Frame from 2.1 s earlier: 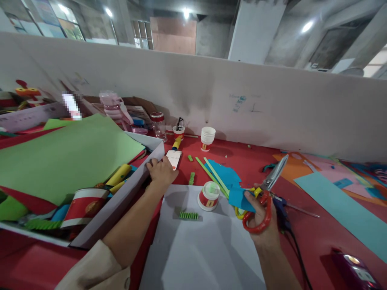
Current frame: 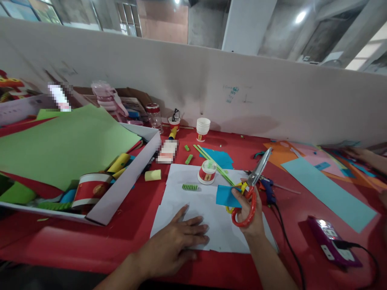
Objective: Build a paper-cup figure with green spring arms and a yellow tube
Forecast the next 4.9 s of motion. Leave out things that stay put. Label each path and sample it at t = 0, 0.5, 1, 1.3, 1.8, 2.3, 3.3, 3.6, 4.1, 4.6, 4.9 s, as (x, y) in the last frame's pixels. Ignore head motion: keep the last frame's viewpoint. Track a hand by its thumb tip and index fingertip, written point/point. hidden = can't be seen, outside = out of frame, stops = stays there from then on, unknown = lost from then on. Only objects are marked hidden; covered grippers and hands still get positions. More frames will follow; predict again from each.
scissors with red and yellow handles: (249, 188) (225, 174) (228, 180) (230, 178) (224, 179) (229, 178) (234, 178) (233, 178) (230, 180) (231, 179) (233, 177)
small blue paper piece: (227, 197) (211, 189) (214, 177) (210, 183) (203, 179) (207, 176) (207, 175) (209, 176) (209, 177) (204, 183) (191, 167)
left hand: (193, 253)/(213, 244) (213, 181)/(211, 187) (211, 172)/(207, 179) (211, 186)/(203, 191) (203, 176)/(194, 182) (207, 181)/(204, 183) (208, 180)/(204, 183) (209, 183)/(207, 185) (211, 182)/(207, 183) (206, 178)/(200, 182) (192, 166)/(188, 169)
right hand: (235, 188)/(242, 181) (209, 181)/(218, 167) (211, 183)/(220, 174) (214, 183)/(221, 173) (208, 189)/(217, 174) (214, 182)/(222, 174) (214, 181)/(226, 172) (214, 181)/(227, 173) (213, 182)/(225, 173) (214, 182)/(223, 172) (218, 179)/(224, 172)

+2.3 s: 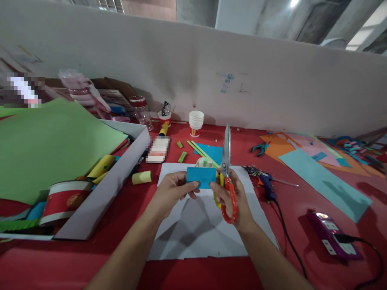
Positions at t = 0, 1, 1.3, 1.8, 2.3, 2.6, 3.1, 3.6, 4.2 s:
scissors with red and yellow handles: (226, 178) (231, 178) (231, 179) (227, 180) (229, 179) (230, 177) (230, 177) (223, 177) (218, 189)
small blue paper piece: (201, 177) (202, 175) (204, 177) (204, 177) (199, 185) (183, 168) (140, 163) (96, 180) (151, 171)
left hand: (202, 184)/(198, 185) (203, 182)/(199, 184) (205, 185)/(202, 186) (206, 184)/(202, 185) (200, 181)/(193, 185) (184, 168)/(179, 170) (138, 164)/(136, 167) (95, 181)/(92, 184) (153, 171)/(150, 171)
right hand: (210, 184)/(218, 173) (210, 182)/(223, 171) (209, 183)/(224, 172) (208, 184)/(221, 173) (210, 184)/(220, 172) (214, 180)/(220, 171) (214, 179)/(222, 171) (207, 180)/(217, 175) (202, 192)/(206, 178)

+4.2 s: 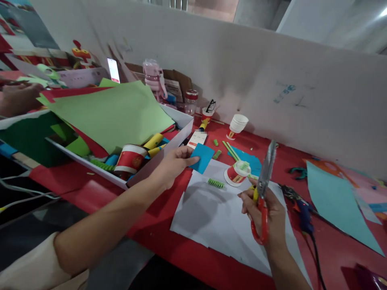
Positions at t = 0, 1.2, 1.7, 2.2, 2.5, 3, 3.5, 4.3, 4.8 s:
scissors with red and yellow handles: (261, 196) (249, 200) (250, 195) (254, 198) (261, 197) (262, 197) (263, 209) (274, 221) (280, 221)
small blue paper piece: (201, 158) (227, 197) (226, 196) (230, 194) (235, 192) (237, 192) (216, 187) (237, 186) (228, 183)
pale yellow paper tube: hidden (183, 176) (162, 216) (118, 249) (188, 161) (183, 161) stops
left hand: (204, 158)/(200, 158) (177, 177)/(185, 173) (159, 216)/(172, 209) (120, 237)/(145, 232) (185, 165)/(188, 159) (214, 179)/(215, 170) (214, 187)/(213, 187) (242, 190)/(235, 187) (232, 187)/(230, 182)
right hand: (243, 193)/(248, 181) (231, 199)/(237, 187) (230, 200)/(238, 187) (234, 199)/(242, 188) (240, 195)/(248, 186) (242, 194)/(249, 186) (253, 216)/(257, 199) (281, 232)/(272, 221) (237, 183)/(236, 188)

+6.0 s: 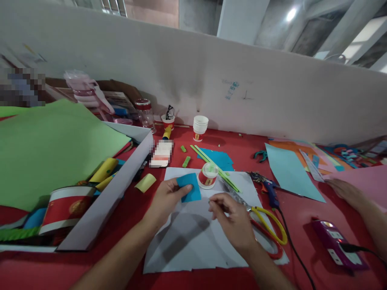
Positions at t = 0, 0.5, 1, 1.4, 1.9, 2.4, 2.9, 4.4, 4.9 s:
scissors with red and yellow handles: (251, 210) (253, 212) (250, 223) (206, 201) (203, 206) (205, 203) (203, 204) (239, 191) (255, 204)
small blue paper piece: (189, 188) (183, 180) (175, 172) (166, 166) (166, 167) (172, 169) (173, 172) (177, 178) (168, 188)
left hand: (197, 185)/(193, 188) (187, 178)/(184, 180) (177, 171)/(177, 171) (169, 165)/(167, 164) (167, 166)/(168, 165) (176, 168)/(175, 170) (179, 173)/(178, 178) (183, 181)/(178, 183) (165, 188)/(165, 185)
right hand: (212, 201)/(210, 203) (264, 228)/(255, 213) (255, 239)/(250, 223) (215, 207)/(203, 210) (215, 206)/(198, 211) (220, 208)/(205, 215) (220, 205)/(203, 215) (249, 193)/(225, 189) (253, 209)/(255, 202)

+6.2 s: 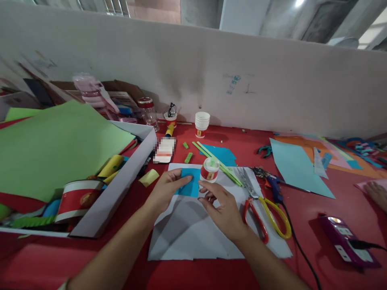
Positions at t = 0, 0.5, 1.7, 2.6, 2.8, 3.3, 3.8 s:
small blue paper piece: (189, 183) (203, 183) (204, 183) (203, 185) (203, 185) (201, 185) (196, 181)
left hand: (196, 177)/(194, 179) (198, 179)/(199, 185) (206, 185)/(207, 185) (202, 185)/(198, 176) (200, 184)/(195, 173) (201, 185)/(196, 190) (197, 183)/(189, 189)
right hand: (205, 197)/(197, 182) (208, 186)/(208, 192) (207, 187)/(212, 185) (205, 190)/(206, 192) (205, 190)/(206, 192) (199, 192)/(199, 198) (223, 206)/(223, 215)

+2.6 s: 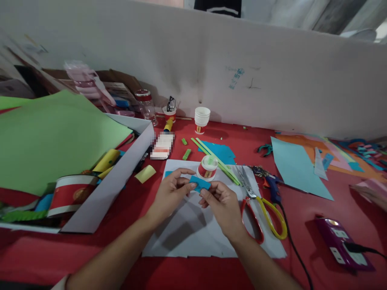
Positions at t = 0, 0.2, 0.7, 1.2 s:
small blue paper piece: (200, 184) (199, 184) (198, 185) (193, 181)
left hand: (198, 185)/(195, 175) (197, 184)/(192, 172) (197, 184)/(192, 189) (193, 183)/(185, 188)
right hand: (201, 190)/(203, 192) (201, 190)/(202, 192) (195, 192)/(195, 198) (220, 207)/(219, 215)

